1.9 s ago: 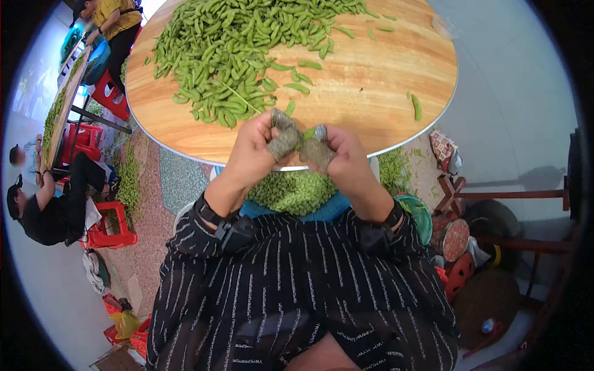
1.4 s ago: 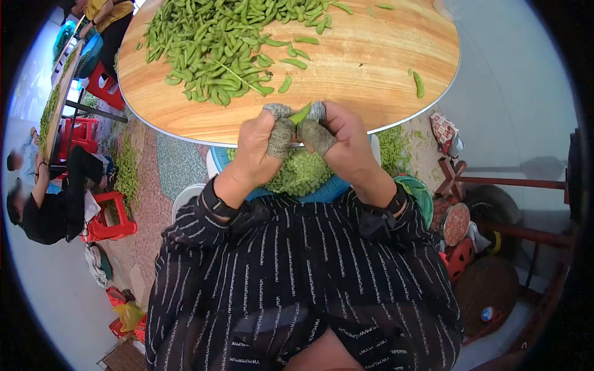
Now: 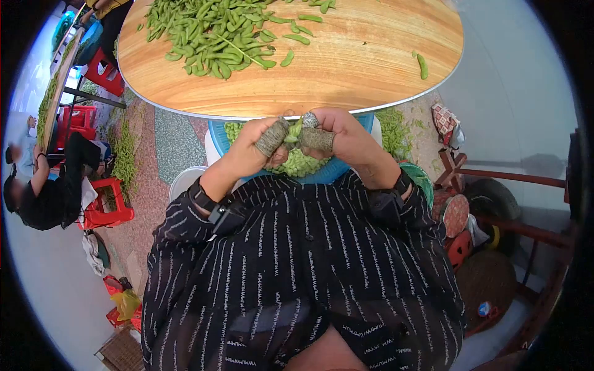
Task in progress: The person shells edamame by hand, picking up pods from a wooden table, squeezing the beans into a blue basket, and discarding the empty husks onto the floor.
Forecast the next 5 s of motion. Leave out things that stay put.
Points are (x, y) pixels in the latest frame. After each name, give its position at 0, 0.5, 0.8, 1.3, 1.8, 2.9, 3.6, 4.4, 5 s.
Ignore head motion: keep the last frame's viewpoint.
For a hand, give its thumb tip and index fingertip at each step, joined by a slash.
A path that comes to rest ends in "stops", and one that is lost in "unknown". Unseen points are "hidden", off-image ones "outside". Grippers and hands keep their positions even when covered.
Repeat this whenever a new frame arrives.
green edamame pod: (294, 131) (299, 143) (384, 158) hidden hidden hidden hidden hidden hidden
green edamame pod: (297, 38) (297, 38) (297, 38) (297, 38) (297, 38) (297, 38) (308, 36) (324, 33) (305, 75)
left hand: (285, 138)/(292, 137) (291, 151)/(291, 138) (276, 152)/(275, 149) (289, 153)/(287, 149) (255, 144)/(255, 143) (287, 41)/(288, 36) (296, 32)/(300, 26) (327, 30)/(321, 20) (291, 68)/(291, 55)
right hand: (304, 142)/(304, 140) (306, 150)/(305, 148) (391, 161)/(394, 156) (336, 146)/(334, 138) (295, 120)/(296, 114) (378, 129)/(379, 124) (410, 152)/(406, 143) (381, 138)/(378, 125) (308, 84)/(300, 75)

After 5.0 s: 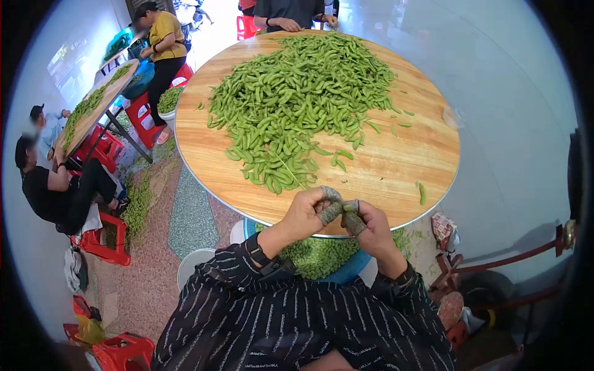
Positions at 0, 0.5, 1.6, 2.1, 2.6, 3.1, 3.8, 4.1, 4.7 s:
green edamame pod: (342, 208) (330, 214) (333, 213) (330, 220) (333, 236) (328, 232) hidden hidden (401, 190)
green edamame pod: (342, 165) (342, 165) (342, 165) (342, 165) (342, 165) (342, 165) (342, 165) (342, 165) (351, 184)
left hand: (338, 206)/(339, 197) (321, 204)/(327, 214) (307, 234)/(323, 216) (326, 223)/(326, 219) (327, 243)/(325, 246) (325, 236)/(329, 229) (318, 206)/(328, 201) (336, 167)/(339, 160) (350, 177)/(347, 179)
right hand: (346, 218)/(341, 210) (345, 212)/(336, 200) (337, 224)/(332, 222) (336, 232)/(338, 229) (339, 251)/(337, 244) (339, 245)/(337, 240) (343, 210)/(340, 205) (381, 198)/(381, 193) (370, 211)/(364, 202)

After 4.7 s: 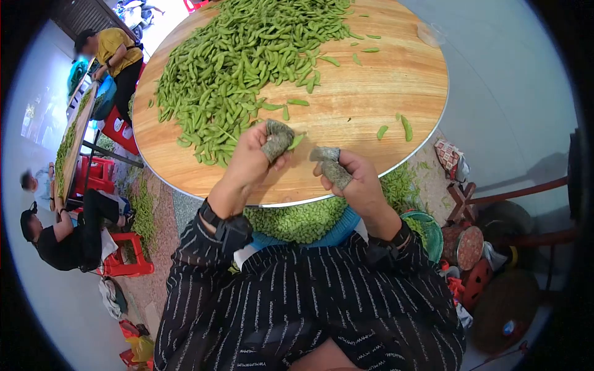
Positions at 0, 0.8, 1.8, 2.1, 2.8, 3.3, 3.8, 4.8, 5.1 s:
green edamame pod: (296, 141) (333, 152) (380, 131) stops
green edamame pod: (286, 112) (286, 112) (292, 169) (295, 172) (298, 175) (293, 180) (292, 191) (354, 117) (354, 117)
green edamame pod: (298, 102) (298, 102) (298, 102) (298, 102) (298, 102) (298, 102) (298, 102) (300, 112) (298, 153)
left hand: (289, 134)/(288, 137) (283, 141)/(281, 140) (279, 168)/(279, 166) (282, 174)/(279, 170) (287, 182)/(284, 174) (289, 189)/(286, 179) (286, 203)/(286, 191) (292, 115)/(291, 123) (286, 162)/(285, 162)
right hand: (326, 170)/(317, 160) (340, 160)/(338, 156) (296, 183)/(294, 184) (295, 185)/(293, 187) (299, 186)/(296, 185) (294, 193)/(292, 192) (307, 199)/(304, 194) (335, 163)/(328, 152) (303, 175)/(298, 170)

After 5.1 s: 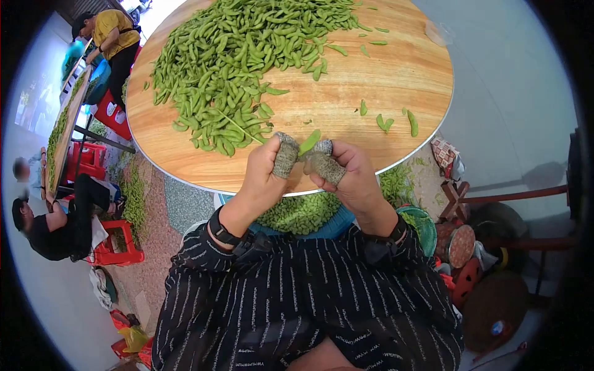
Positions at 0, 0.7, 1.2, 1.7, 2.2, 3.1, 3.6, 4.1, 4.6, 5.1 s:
green edamame pod: (309, 142) (309, 156) (314, 157) (317, 167) (312, 166) (297, 175) (303, 168) (397, 116) hidden hidden
bunch of green edamame pods: (249, 125) (249, 125) (249, 125) (249, 125) (249, 125) (249, 125) (249, 125) (249, 125) (249, 125) (233, 133)
left hand: (295, 151)/(293, 151) (296, 171)/(294, 166) (304, 181)/(299, 171) (313, 187)/(308, 174) (298, 183)/(290, 165) (288, 174)/(289, 176) (290, 182)/(290, 176) (317, 174)/(318, 170) (290, 190)/(288, 180) (203, 153)/(204, 153)
right hand: (314, 165)/(308, 159) (313, 177)/(309, 173) (312, 177)/(309, 173) (312, 181)/(308, 176) (312, 180)/(306, 177) (305, 186)/(303, 180) (315, 188)/(312, 178) (406, 127)/(407, 121) (367, 104)/(365, 99) (222, 131)/(214, 133)

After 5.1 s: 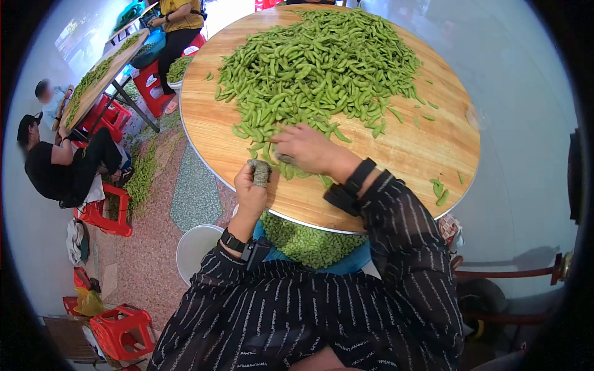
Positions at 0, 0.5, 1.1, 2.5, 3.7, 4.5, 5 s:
bunch of green edamame pods: (295, 160) (345, 164) stops
green edamame pod: hidden hidden hidden (352, 202) (342, 213) (338, 223) (384, 207)
left hand: (266, 168)/(267, 168) (271, 113)/(270, 105) (283, 114)/(286, 105) (330, 218)/(333, 206) (349, 218)/(343, 218) (327, 239)/(331, 226) (336, 235)/(342, 227)
right hand: (289, 155)/(281, 153) (371, 186)/(368, 178) (375, 194)/(375, 183) (360, 216)/(353, 212) (348, 224)/(346, 219) (351, 233)/(348, 225) (389, 213)/(388, 209)

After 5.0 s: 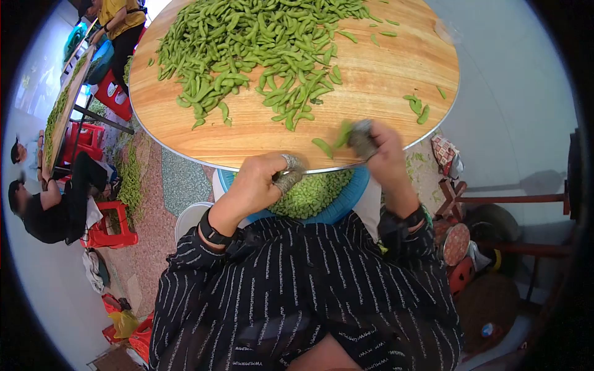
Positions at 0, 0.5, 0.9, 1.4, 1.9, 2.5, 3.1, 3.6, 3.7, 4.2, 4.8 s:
green edamame pod: (344, 133) (386, 74) stops
green edamame pod: (322, 147) (332, 136) (324, 141) (325, 151) (320, 152) (312, 156) (305, 160) (317, 150) (320, 148) (333, 138) (377, 116)
left hand: (295, 178)/(300, 167) (324, 140)/(325, 127) (309, 155)/(311, 149) (304, 165)/(307, 155) (311, 166)/(308, 153) (290, 141)/(310, 158) (303, 159)/(307, 157) (296, 161)/(301, 155) (294, 161)/(300, 154) (291, 167)/(301, 163) (288, 125)/(291, 118)
right hand: (352, 139)/(350, 134) (368, 146)/(367, 133) (331, 159)/(324, 152) (335, 161)/(328, 159) (336, 162)/(327, 155) (325, 160)/(316, 156) (316, 174)/(308, 166) (318, 176)/(316, 168) (315, 175)/(313, 168) (342, 145)/(340, 135) (346, 142)/(344, 130)

